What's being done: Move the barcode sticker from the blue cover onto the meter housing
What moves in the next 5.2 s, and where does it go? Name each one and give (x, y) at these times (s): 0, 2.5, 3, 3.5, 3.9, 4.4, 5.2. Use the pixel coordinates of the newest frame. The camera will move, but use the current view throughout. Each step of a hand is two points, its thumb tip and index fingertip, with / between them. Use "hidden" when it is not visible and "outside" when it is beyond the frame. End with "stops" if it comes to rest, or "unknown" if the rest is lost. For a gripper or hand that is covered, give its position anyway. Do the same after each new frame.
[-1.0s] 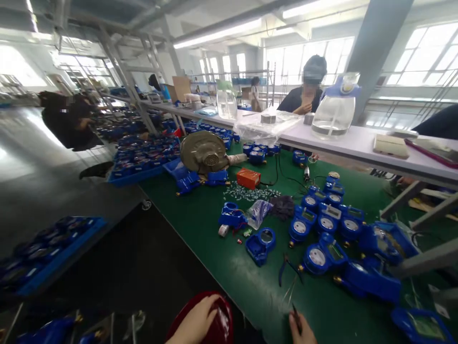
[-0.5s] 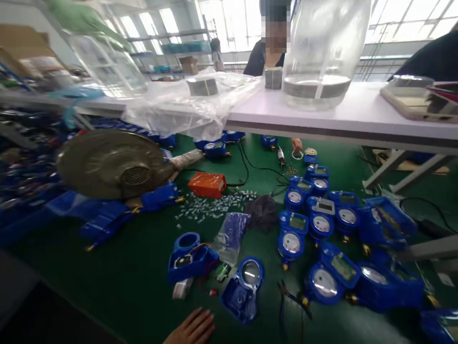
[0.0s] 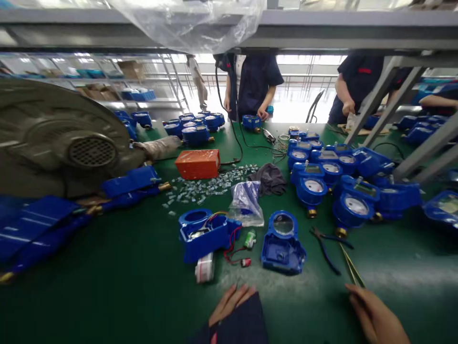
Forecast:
blue plastic meter cover: (283, 244) (302, 303) (304, 301) (308, 304) (307, 304) (310, 329) (312, 326)
metal utility blade: hidden (334, 283) (335, 301) (336, 317) (337, 329) outside outside
white barcode sticker: hidden (302, 307) (305, 302) (316, 312) (316, 311) (322, 320) (332, 330)
left hand: (249, 311)/(255, 297) (306, 326)/(301, 302) (308, 318)/(300, 300) (317, 324)/(322, 311) (316, 323)/(322, 310) (310, 309)/(313, 316) (314, 318)/(315, 273)
right hand: (349, 304)/(345, 294) (324, 293)/(320, 292) unknown

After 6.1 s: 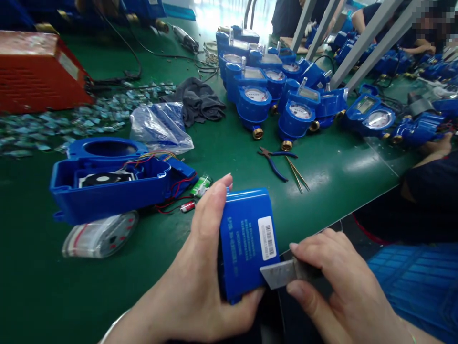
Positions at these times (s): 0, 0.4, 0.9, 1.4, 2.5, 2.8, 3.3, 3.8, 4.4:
metal utility blade: (283, 273) (286, 274) (304, 265) (284, 212) (282, 213) (281, 213) (278, 209) (277, 207) (279, 212)
left hand: (251, 285)/(224, 190) (250, 286)/(223, 189) (252, 287)/(223, 191) (251, 287)/(221, 190) (244, 282)/(219, 192) (244, 279)/(218, 190) (245, 277)/(220, 187) (243, 276)/(220, 184) (241, 279)/(222, 188)
right hand: (293, 290)/(293, 262) (299, 285)/(299, 257) (316, 269)/(301, 245) (293, 221)/(282, 213) (292, 221)/(281, 218) (290, 221)/(279, 219) (288, 216)/(275, 211) (287, 213)/(278, 218) (287, 219)/(282, 226)

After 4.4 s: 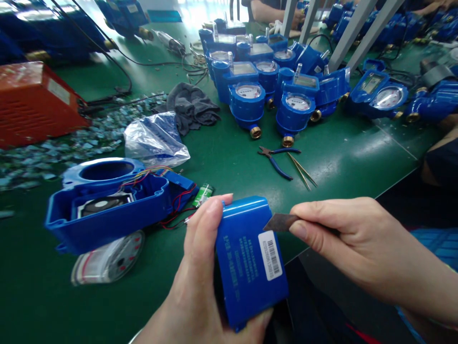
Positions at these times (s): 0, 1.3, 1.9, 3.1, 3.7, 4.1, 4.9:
metal utility blade: (284, 224) (275, 219) (274, 221) (278, 222) (279, 220) (279, 222) (282, 224)
right hand: (294, 233)/(289, 239) (286, 228)/(286, 237) (283, 227)/(289, 237) (291, 228)/(304, 250) (291, 229)/(286, 238) (290, 229)/(291, 242) (292, 229)/(307, 250)

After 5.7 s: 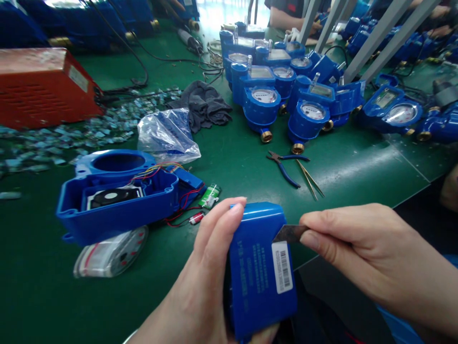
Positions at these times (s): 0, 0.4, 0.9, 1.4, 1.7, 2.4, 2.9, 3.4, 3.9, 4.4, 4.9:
blue plastic meter cover: (262, 269) (261, 269) (261, 269) (261, 268) (260, 269) (262, 270) (261, 271) (261, 273) (256, 259) (253, 263) (251, 267)
metal utility blade: (293, 233) (292, 233) (292, 233) (291, 233) (290, 234) (292, 232) (292, 236) (291, 241) (337, 221) (284, 188) (279, 195)
white barcode sticker: (282, 267) (281, 267) (282, 268) (281, 269) (281, 269) (282, 266) (282, 269) (283, 274) (277, 253) (276, 269) (274, 287)
left hand: (256, 308)/(239, 211) (256, 310)/(241, 211) (254, 315)/(238, 211) (255, 314)/(239, 210) (255, 316)/(241, 212) (259, 312)/(240, 213) (256, 315)/(242, 213) (252, 313)/(241, 212) (255, 297)/(235, 199) unknown
right hand: (305, 243)/(309, 258) (303, 244)/(310, 257) (301, 247)/(309, 257) (302, 243)/(321, 254) (301, 241)/(318, 253) (302, 244)/(311, 257) (302, 246)/(319, 260) (299, 268)/(316, 281) (341, 228)/(328, 232) (300, 210)/(294, 198) (296, 266)/(282, 270)

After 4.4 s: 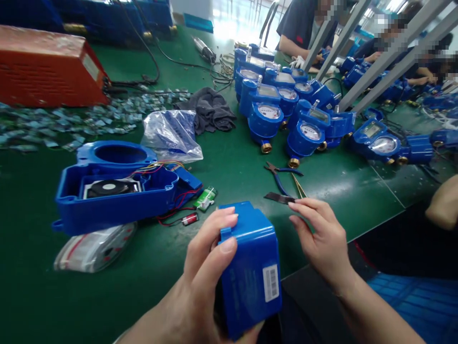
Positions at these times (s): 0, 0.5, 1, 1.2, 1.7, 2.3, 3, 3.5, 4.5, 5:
metal utility blade: (281, 199) (274, 205) stops
white barcode sticker: (270, 271) (268, 288) (268, 289) (269, 290) (270, 289) (267, 287) (267, 284) (271, 281) (274, 278) (275, 279)
right hand: (293, 221)/(289, 208) (289, 269)/(277, 271) (285, 277)/(280, 281) (287, 275)/(283, 280) (290, 275)/(282, 284) (287, 271)/(279, 288) (288, 267)/(281, 287) unknown

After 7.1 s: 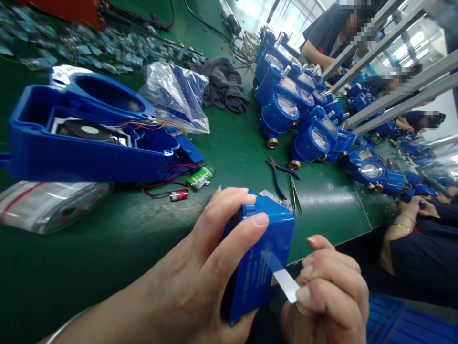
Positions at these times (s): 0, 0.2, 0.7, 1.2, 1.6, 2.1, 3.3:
white barcode sticker: (286, 285) (287, 288) (288, 292) (290, 296) (291, 299) (293, 302) (331, 332)
left hand: (244, 283)/(266, 224) (245, 285)/(266, 224) (245, 286)/(266, 222) (246, 285)/(268, 221) (246, 287)/(265, 219) (247, 288)/(264, 219) (247, 287)/(276, 229)
right hand: (306, 277)/(302, 313) (321, 278)/(304, 316) (328, 297)/(301, 322) (331, 304)/(304, 325) (341, 298)/(309, 325) (351, 305)/(313, 329) (363, 308)/outside

